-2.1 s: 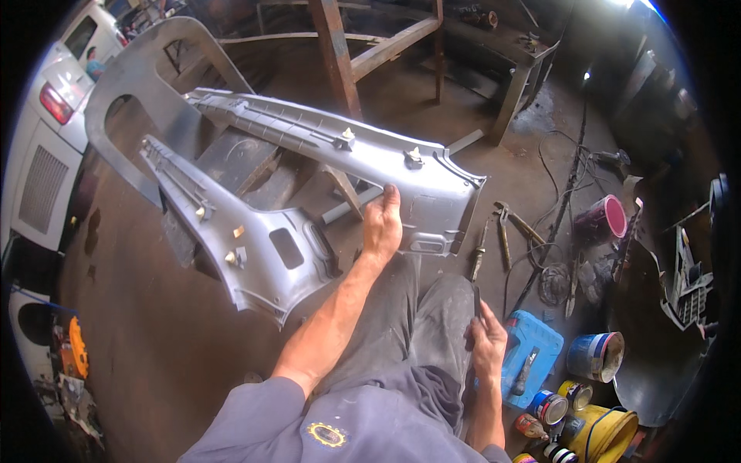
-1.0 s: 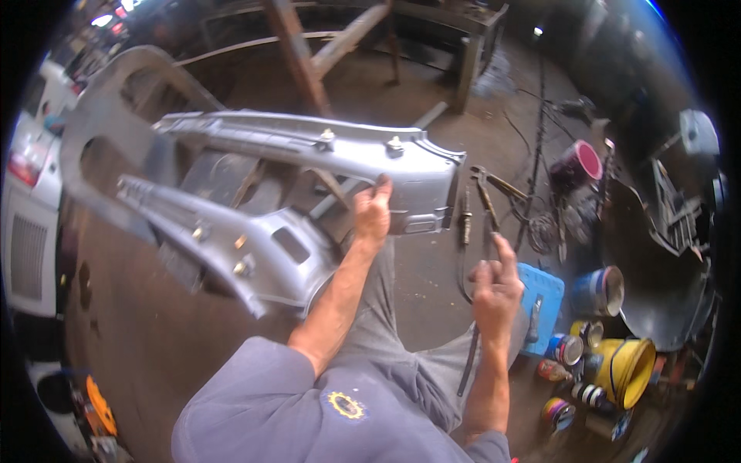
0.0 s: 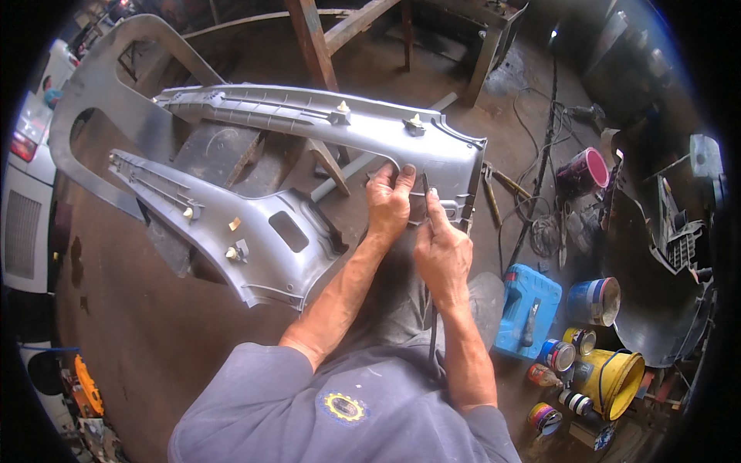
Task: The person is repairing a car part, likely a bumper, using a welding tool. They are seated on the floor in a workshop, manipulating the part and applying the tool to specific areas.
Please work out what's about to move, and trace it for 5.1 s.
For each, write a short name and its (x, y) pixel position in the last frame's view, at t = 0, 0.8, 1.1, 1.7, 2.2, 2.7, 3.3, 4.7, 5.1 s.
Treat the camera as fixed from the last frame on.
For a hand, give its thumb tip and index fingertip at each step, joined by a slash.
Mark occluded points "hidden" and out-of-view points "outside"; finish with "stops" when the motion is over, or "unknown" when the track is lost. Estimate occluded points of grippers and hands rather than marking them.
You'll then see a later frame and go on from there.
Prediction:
long silver car pillar trim panel: (347, 127) (351, 123) (352, 122) (349, 122) (346, 122) (347, 121) (350, 122) (331, 124) (333, 123)
hacksaw blade: (434, 266) (478, 206) (481, 212) (478, 209) (529, 222) (485, 242) (487, 224) (525, 221) (525, 225)
right hand: (428, 222)/(431, 193) (448, 189)/(440, 174) (446, 194)/(441, 175) (444, 196)/(438, 181) (451, 180)/(442, 175) (445, 191)/(438, 173) (447, 189)/(441, 173) (455, 181)/(451, 179) (440, 178)/(441, 185)

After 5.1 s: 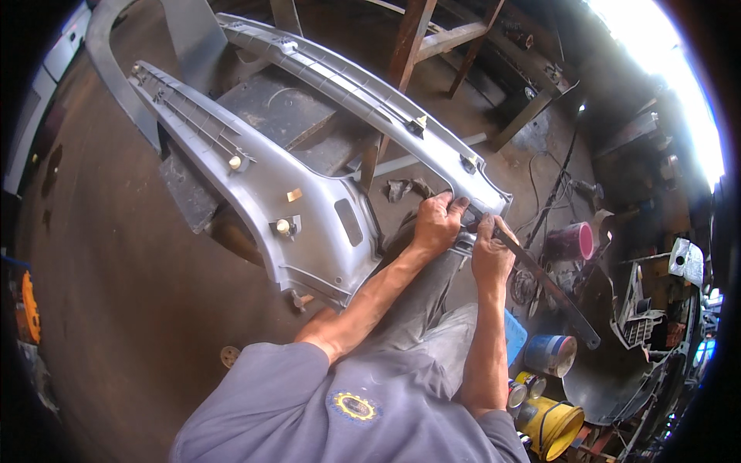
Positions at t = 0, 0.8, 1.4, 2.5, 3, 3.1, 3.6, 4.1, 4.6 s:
long silver car pillar trim panel: (403, 128) (401, 124) (414, 130) (424, 142) (420, 132) (423, 136) (424, 140) (416, 135) (407, 132)
hacksaw blade: (541, 275) (491, 286) (557, 357) (510, 414) (506, 413) (508, 414) (510, 412) (509, 325) (474, 270)
left hand: (465, 198)/(458, 206) (462, 192)/(452, 198) (439, 182)/(427, 181) (419, 146)/(413, 143) (418, 149)/(410, 143) (422, 150)/(417, 145) (439, 179)/(433, 177) (452, 181)/(446, 202) (452, 185)/(446, 202)
right hand: (485, 216)/(480, 221) (474, 220)/(470, 224) (553, 322)/(544, 312) (507, 391)/(494, 380) (503, 389)/(491, 381) (504, 391)/(492, 383) (519, 404)/(523, 399) (505, 335)/(505, 331) (471, 269)/(480, 254)

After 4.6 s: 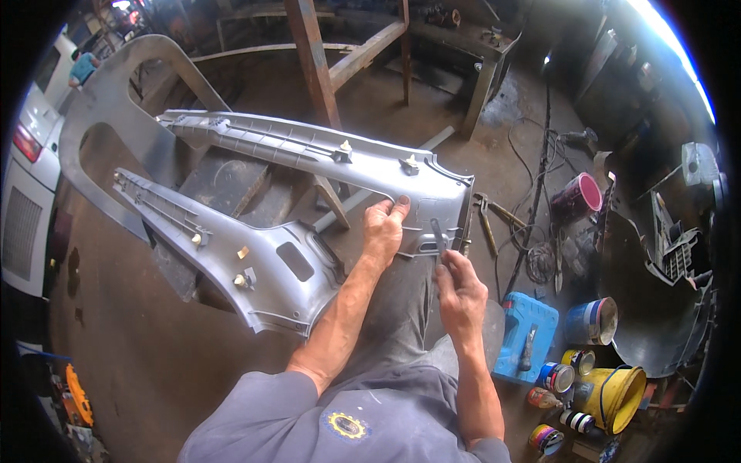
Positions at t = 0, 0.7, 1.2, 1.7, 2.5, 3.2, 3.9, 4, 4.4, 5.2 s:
hacksaw blade: (447, 272) (431, 301) (493, 291) (492, 248) (468, 289) (504, 222) (465, 279) (461, 288) (445, 288) (441, 279)
left hand: (403, 195)/(406, 212) (407, 198)/(414, 212) (414, 210)/(414, 216) (418, 207)/(416, 210) (420, 200)/(414, 200) (413, 205)/(410, 207) stops
right hand: (443, 272)/(450, 253) (424, 246)/(427, 228) (435, 224)/(430, 216) (462, 222)/(450, 206) (446, 233)/(441, 217) (446, 215)/(437, 207) (439, 235)/(431, 214) (441, 238)/(434, 215) (432, 236)/(427, 212) (429, 229)/(422, 207)

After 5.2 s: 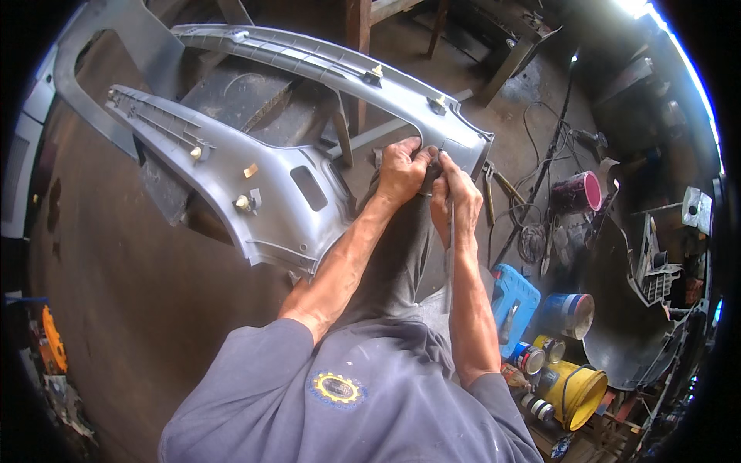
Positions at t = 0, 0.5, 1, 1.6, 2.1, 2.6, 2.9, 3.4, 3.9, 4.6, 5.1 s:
hacksaw blade: (450, 231) (482, 254) (528, 285) (479, 260) (459, 257) (473, 253) (512, 226) (497, 215) (483, 221) (521, 153) (487, 181)
right hand: (447, 179)/(443, 155) (468, 203)/(467, 181) (514, 268)/(524, 255) (463, 203)/(468, 192) (453, 205)/(459, 192) (462, 187)/(462, 175) (473, 178)/(472, 168) (461, 165)/(462, 157) (455, 165)/(456, 153) (470, 154)/(467, 148) (454, 155)/(452, 147)

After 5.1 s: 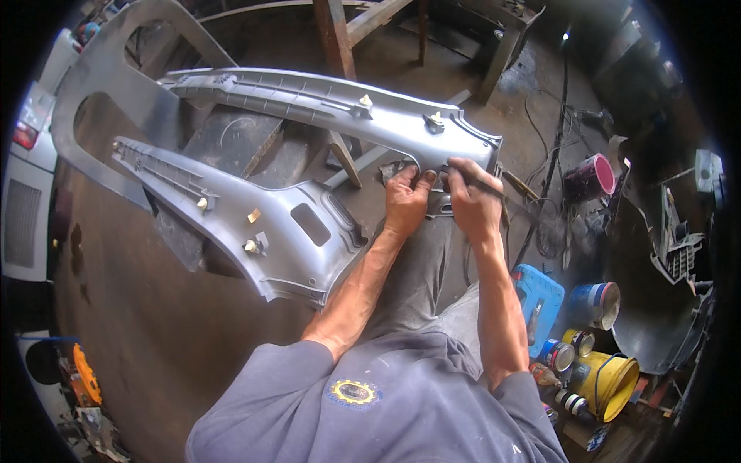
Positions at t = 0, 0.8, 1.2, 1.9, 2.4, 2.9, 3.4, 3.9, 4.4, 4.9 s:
long silver car pillar trim panel: (359, 118) (360, 115) (358, 111) (356, 133) (359, 131) (360, 124) (361, 122) (354, 122) (360, 121) (353, 117)
hacksaw blade: (492, 191) (527, 195) (595, 279) (532, 294) (496, 295) (480, 287) (470, 289) (488, 268) (504, 263) (590, 342)
left hand: (432, 172)/(432, 175) (431, 167)/(428, 170) (431, 163)/(424, 166) (415, 194)/(424, 187) (427, 198)/(429, 189) (431, 188)/(435, 182) (432, 185)/(433, 179) (426, 180)/(423, 175) stops
right hand: (456, 170)/(453, 161) (468, 168)/(464, 157) (571, 225)/(567, 206) (488, 256)/(497, 243) (462, 242)/(465, 222) (452, 231)/(456, 216) (450, 209)/(452, 202) (450, 204)/(452, 199) (449, 196)/(451, 192) (545, 259)/(550, 241)

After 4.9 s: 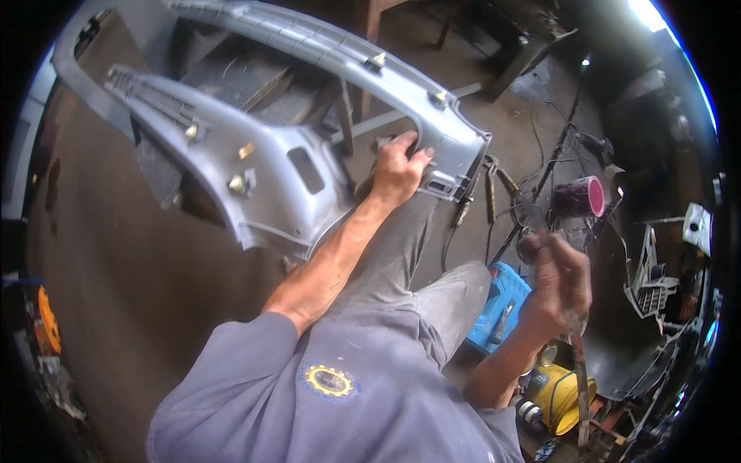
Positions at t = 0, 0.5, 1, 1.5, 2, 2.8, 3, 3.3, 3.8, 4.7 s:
long silver car pillar trim panel: (366, 75) (374, 80) (371, 80) (369, 79) (365, 80) (358, 78) (359, 80) (360, 79) (364, 76) (403, 145)
hacksaw blade: (577, 341) (584, 265) (569, 240) (536, 246) (521, 262) (462, 258) (418, 256) (509, 265) (586, 321) (467, 425)
left hand: (429, 151)/(426, 146) (424, 154)/(429, 149) (425, 160)/(432, 152) (426, 160)/(433, 151) (428, 158)/(434, 151) (423, 158)/(430, 148) (423, 159)/(429, 150) (425, 156)/(429, 144) (423, 157)/(429, 147) (388, 166)/(386, 161)
right hand: (542, 251)/(550, 234) (458, 207)/(466, 197) (456, 199)/(458, 190) (451, 194)/(452, 174) (456, 183)/(457, 177) (442, 168)/(443, 168) (435, 169)/(438, 161) (451, 171)/(452, 167) (531, 316)/(536, 314) (453, 208)/(463, 210)

